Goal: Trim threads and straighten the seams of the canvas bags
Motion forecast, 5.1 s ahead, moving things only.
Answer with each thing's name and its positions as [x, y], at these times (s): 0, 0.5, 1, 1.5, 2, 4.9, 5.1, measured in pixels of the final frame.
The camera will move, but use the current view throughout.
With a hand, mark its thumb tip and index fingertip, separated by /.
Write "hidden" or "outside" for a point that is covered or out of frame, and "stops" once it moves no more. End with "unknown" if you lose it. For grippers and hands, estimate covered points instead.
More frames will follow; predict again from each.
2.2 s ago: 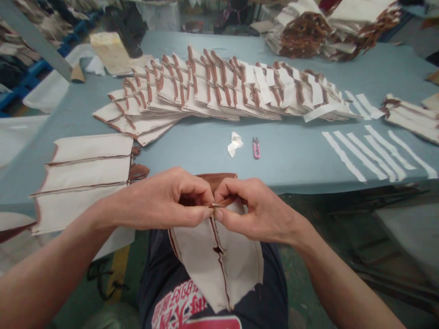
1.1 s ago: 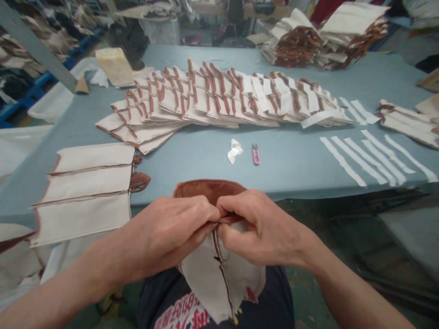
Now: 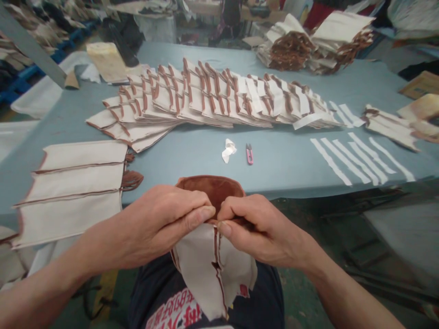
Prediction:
cream canvas bag with brown lining: [215, 254] [219, 247] [206, 254] [205, 255] [196, 247] [199, 239] [199, 239]
left hand: [213, 211]/[191, 235] [217, 223]/[204, 233] [209, 217]/[191, 227] [193, 221]/[176, 242] [193, 203]/[175, 212] [194, 200]/[212, 205] [194, 199]/[213, 197]
right hand: [220, 228]/[234, 239] [227, 222]/[227, 233] [216, 218]/[218, 227] [223, 210]/[231, 208] [225, 194]/[226, 185] [209, 239]/[215, 246] [208, 239]/[216, 247]

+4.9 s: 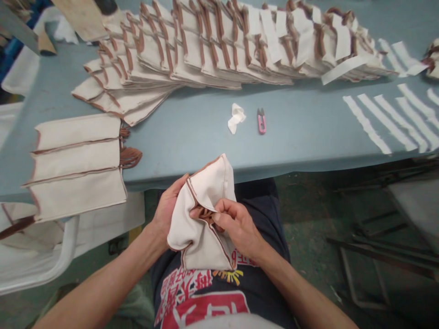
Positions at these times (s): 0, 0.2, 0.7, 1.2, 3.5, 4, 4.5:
cream canvas bag with brown lining: [202, 216] [203, 216] [201, 215] [199, 216] hidden [49, 270] [142, 232]
left hand: [196, 176]/[215, 180] [194, 175]/[217, 172] [197, 176]/[218, 172] [194, 173]/[186, 191] unknown
right hand: [212, 216]/[219, 223] [212, 216]/[221, 224] [214, 210]/[213, 212] [217, 217]/[211, 212] unknown

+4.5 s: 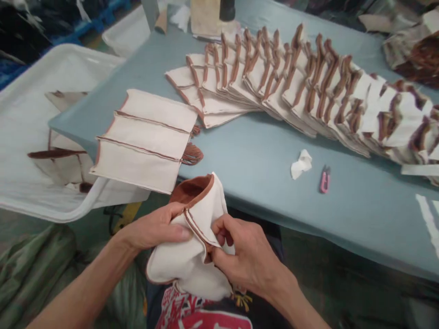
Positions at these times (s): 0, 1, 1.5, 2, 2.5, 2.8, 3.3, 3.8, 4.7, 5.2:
cream canvas bag with brown lining: [195, 242] [217, 242] [215, 244] [214, 245] [215, 241] [218, 249] [222, 251] [264, 283] [240, 261] [244, 245]
left hand: [192, 236]/[202, 229] [222, 231]/[223, 217] [225, 249]/[221, 240] [218, 240]/[222, 227] [227, 236]/[220, 233] [223, 236]/[219, 241] [213, 251]/[211, 264] [255, 229]/[226, 246] [236, 248]/[203, 257] unknown
right hand: [220, 248]/[215, 244] [233, 242]/[232, 240] [238, 241]/[232, 234] [234, 241]/[230, 230] [238, 241]/[235, 229] [243, 243]/[237, 236] [251, 252]/[246, 243] [287, 249]/[284, 239] [247, 292]/[242, 247] unknown

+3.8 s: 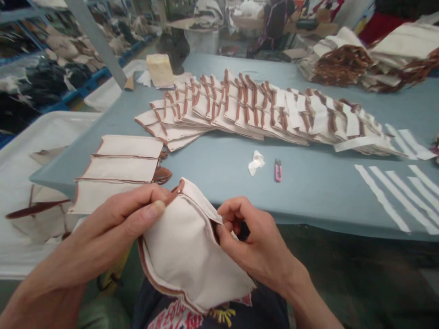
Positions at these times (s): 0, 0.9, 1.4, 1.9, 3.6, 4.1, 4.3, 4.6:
cream canvas bag with brown lining: [192, 250] [186, 245] [197, 236] [205, 230] [192, 216] [187, 222] [186, 227] [190, 231]
left hand: [169, 207]/[158, 227] [164, 226]/[150, 245] unknown
right hand: [224, 227]/[218, 220] [201, 276]/[197, 239] unknown

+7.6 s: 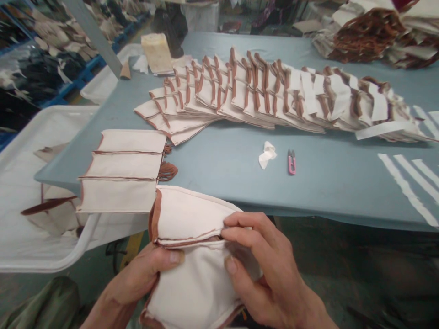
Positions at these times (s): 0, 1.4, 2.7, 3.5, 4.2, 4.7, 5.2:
cream canvas bag with brown lining: [195, 254] [202, 248] [198, 240] [204, 234] [209, 228] [210, 224] [206, 234]
left hand: [186, 256]/[201, 215] [197, 251]/[206, 222] unknown
right hand: [235, 253]/[222, 241] [232, 249]/[224, 252] [225, 249]/[223, 258] [228, 237]/[227, 248] [233, 243]/[231, 254] [230, 243]/[227, 248] [227, 244]/[221, 241]

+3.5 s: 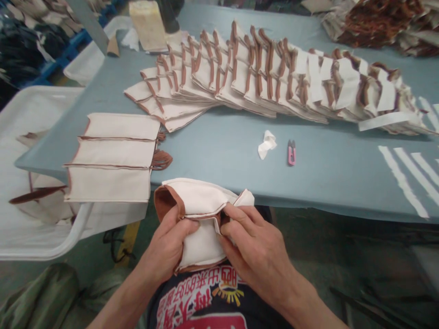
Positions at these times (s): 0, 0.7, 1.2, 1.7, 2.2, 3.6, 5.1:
cream canvas bag with brown lining: [199, 224] [204, 218] [205, 214] [201, 225] [194, 229] [188, 261] [207, 233]
left hand: [200, 222]/[200, 201] [200, 234]/[206, 220] [209, 218]/[216, 219] [184, 221]/[185, 223] [184, 226]/[198, 207] [169, 252]/[174, 250] [170, 240]/[191, 218]
right hand: [223, 228]/[222, 238] [228, 233]/[227, 245] [226, 233]/[222, 239] [222, 235]/[216, 232] [208, 248]/[206, 251] [213, 282]/[211, 274] [232, 246]/[219, 258]

